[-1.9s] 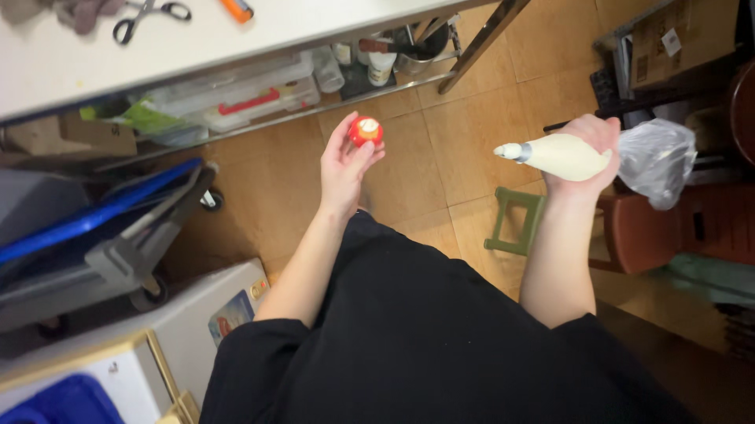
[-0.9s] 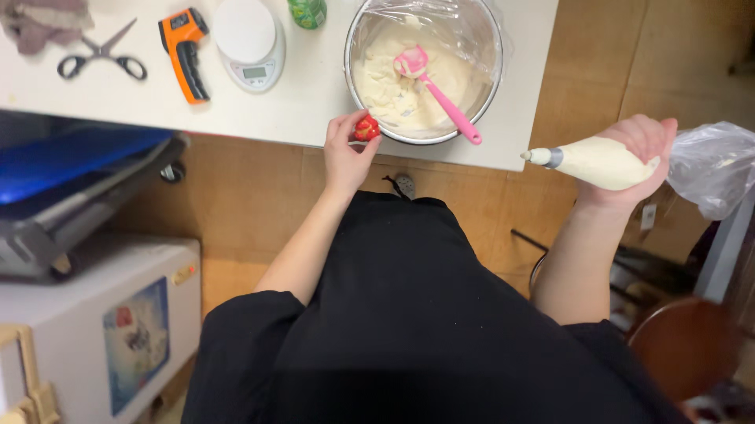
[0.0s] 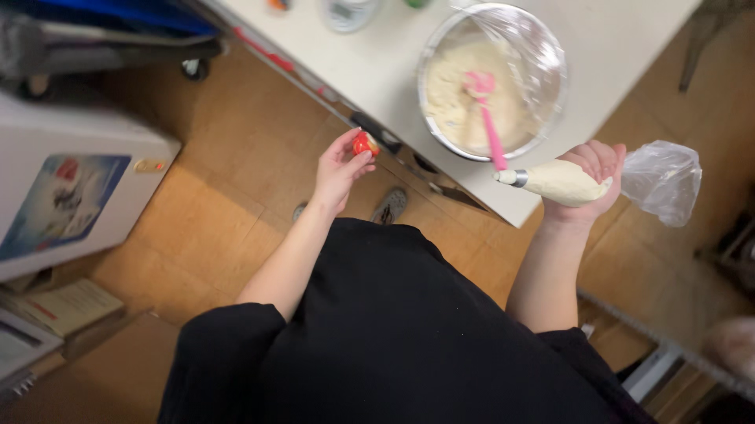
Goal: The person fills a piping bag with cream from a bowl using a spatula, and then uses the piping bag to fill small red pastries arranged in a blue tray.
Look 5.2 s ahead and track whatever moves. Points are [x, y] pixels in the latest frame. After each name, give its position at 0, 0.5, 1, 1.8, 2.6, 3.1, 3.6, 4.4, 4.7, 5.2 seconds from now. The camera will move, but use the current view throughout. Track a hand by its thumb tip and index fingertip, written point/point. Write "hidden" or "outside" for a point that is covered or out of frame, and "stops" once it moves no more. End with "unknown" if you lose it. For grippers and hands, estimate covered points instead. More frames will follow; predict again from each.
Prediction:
piping bag with cream: [573, 184] [244, 170] outside outside outside outside outside outside outside outside
small red pastry: [365, 145] [86, 239] outside hidden outside stops
left hand: [365, 153]/[359, 129] [84, 260]/[62, 233] outside outside outside outside outside outside outside outside
right hand: [618, 143]/[606, 180] [234, 111]/[250, 150] outside outside outside outside outside outside outside outside

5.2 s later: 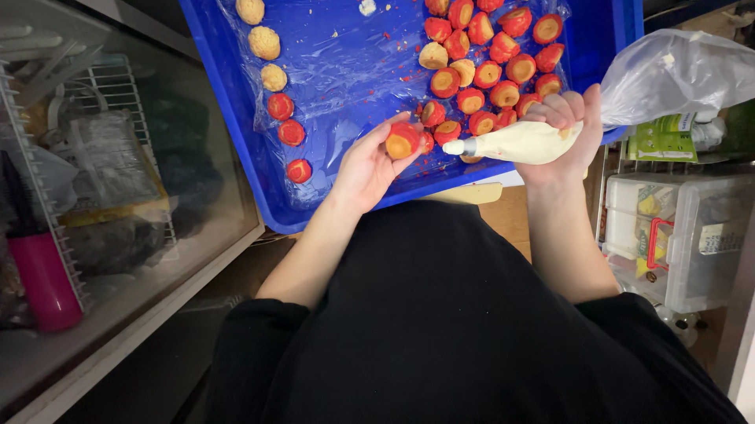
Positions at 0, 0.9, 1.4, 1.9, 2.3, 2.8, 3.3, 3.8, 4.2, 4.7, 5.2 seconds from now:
piping bag with cream: [540, 141] [533, 142] [533, 142] [522, 150] [521, 154] [520, 156] [529, 135] [570, 155] [598, 183] [613, 151] [598, 111]
small red pastry: [402, 140] [410, 132] [414, 140] [414, 142] [414, 144] [415, 147] [408, 147] [280, 8] [279, 6] stops
small red pastry: [426, 143] [426, 143] [426, 143] [426, 143] [426, 143] [426, 143] [426, 143] [426, 143] [426, 143] [423, 140] [447, 143]
left hand: [382, 125]/[406, 119] [392, 134]/[409, 118] [412, 150]/[411, 121] [419, 154]/[413, 122] [416, 155]/[412, 125] [414, 157]/[413, 129] [388, 148]/[408, 136] [296, 22]/outside [304, 17]/outside [430, 159]/[417, 124] [460, 161]/[443, 127]
right hand: [595, 88]/[579, 129] [605, 86]/[576, 127] [630, 87]/[580, 125] [628, 107]/[566, 144] [631, 111]/[570, 150] [631, 113]/[570, 151] [606, 79]/[576, 120] [637, 114]/[613, 156] [662, 153]/[637, 190] [670, 102]/[660, 141] [663, 42]/[648, 92]

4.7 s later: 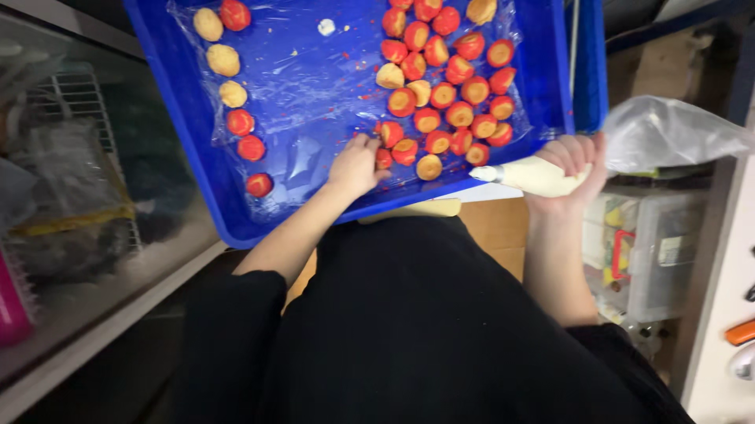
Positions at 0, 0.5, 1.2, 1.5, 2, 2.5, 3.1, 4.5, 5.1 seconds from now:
piping bag with cream: [552, 175] [534, 140] [497, 174] [476, 182] [464, 183] [507, 159] [536, 197] [528, 146] [580, 144]
small red pastry: [382, 158] [394, 166] [400, 177] [391, 180] [380, 184] [335, 151] [259, 54] [251, 53] [251, 53]
left hand: [388, 176]/[375, 142] [405, 184]/[388, 152] [406, 194]/[401, 159] [397, 197]/[393, 161] [390, 199]/[384, 162] [345, 162]/[327, 137] [249, 55]/[245, 40] [531, 189]/[511, 127] [385, 153]/[388, 119]
right hand: [602, 132]/[591, 169] [589, 79]/[575, 125] [588, 127]/[538, 165] [560, 136]/[517, 173] [544, 136]/[504, 173] [587, 106]/[554, 148] [613, 156]/[582, 192] [590, 103]/[574, 124] [649, 102]/[629, 133]

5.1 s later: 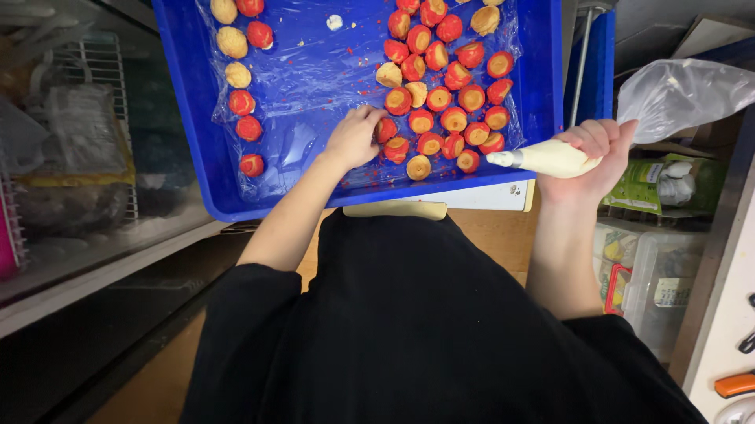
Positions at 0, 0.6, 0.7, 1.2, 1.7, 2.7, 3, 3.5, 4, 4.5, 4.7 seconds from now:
piping bag with cream: [564, 158] [548, 173] [544, 170] [521, 161] [485, 158] [451, 163] [452, 163] [500, 156] [536, 151] [615, 283] [626, 354]
small red pastry: [385, 128] [367, 117] [369, 120] [388, 136] [385, 143] [378, 149] [376, 150] [325, 117] [350, 97] [537, 232] [563, 291]
left hand: [376, 147]/[383, 114] [374, 138]/[362, 103] [377, 143]/[369, 104] [394, 159]/[392, 115] [386, 162]/[392, 122] [381, 169]/[386, 129] [382, 170]/[386, 129] [336, 137]/[317, 102] [360, 125]/[343, 78] [527, 256]/[552, 221] [552, 314]/[584, 287]
right hand: [635, 122]/[611, 149] [617, 140]/[593, 160] [613, 135]/[589, 155] [590, 122]/[565, 148] [582, 135]/[534, 148] [538, 150]/[493, 156] [543, 146]/[499, 152] [600, 131]/[555, 144] [631, 114]/[594, 138] [673, 274]/[657, 298] [685, 361]/[671, 375]

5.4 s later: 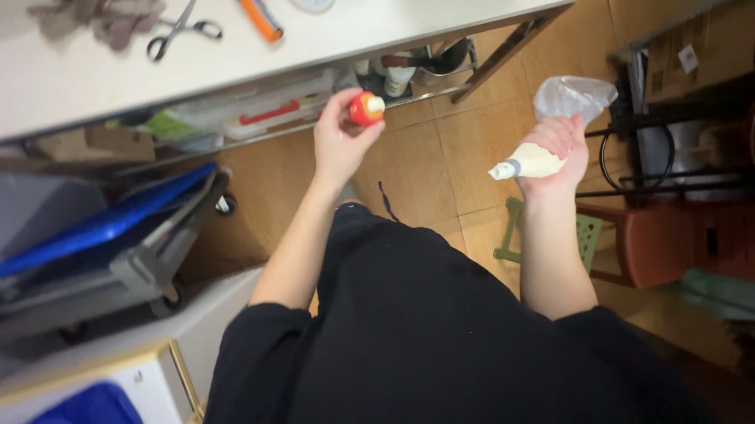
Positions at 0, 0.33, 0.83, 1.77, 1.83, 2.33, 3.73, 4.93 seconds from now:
piping bag with cream: [541, 158] [589, 92] outside outside outside outside [31, 363] outside
small red pastry: [366, 110] outside outside outside outside [388, 71] outside outside
left hand: [380, 124]/[360, 93] outside outside outside outside [406, 80]/[377, 61] outside outside
right hand: [576, 109]/[572, 136] [633, 50]/[626, 63] outside outside outside outside outside outside

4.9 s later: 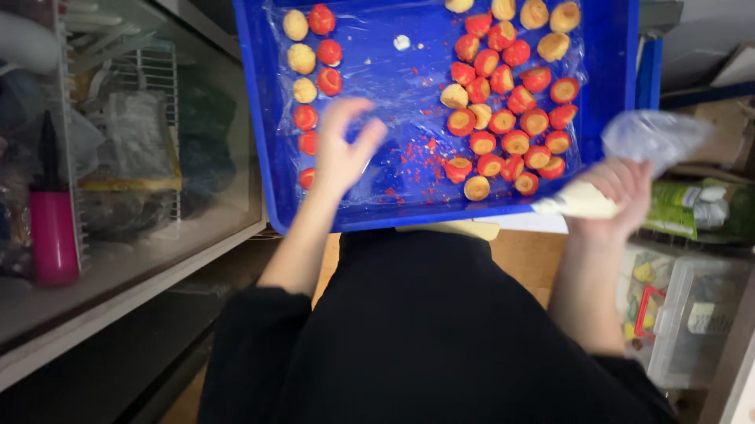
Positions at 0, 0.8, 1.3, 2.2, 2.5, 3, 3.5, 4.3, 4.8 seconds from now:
piping bag with cream: [593, 199] [588, 229] outside outside outside outside outside outside outside
left hand: [384, 132]/[369, 105] [577, 263]/[590, 189] outside outside outside outside outside outside outside
right hand: [649, 155]/[638, 189] [664, 188]/[654, 214] outside outside outside outside outside outside outside

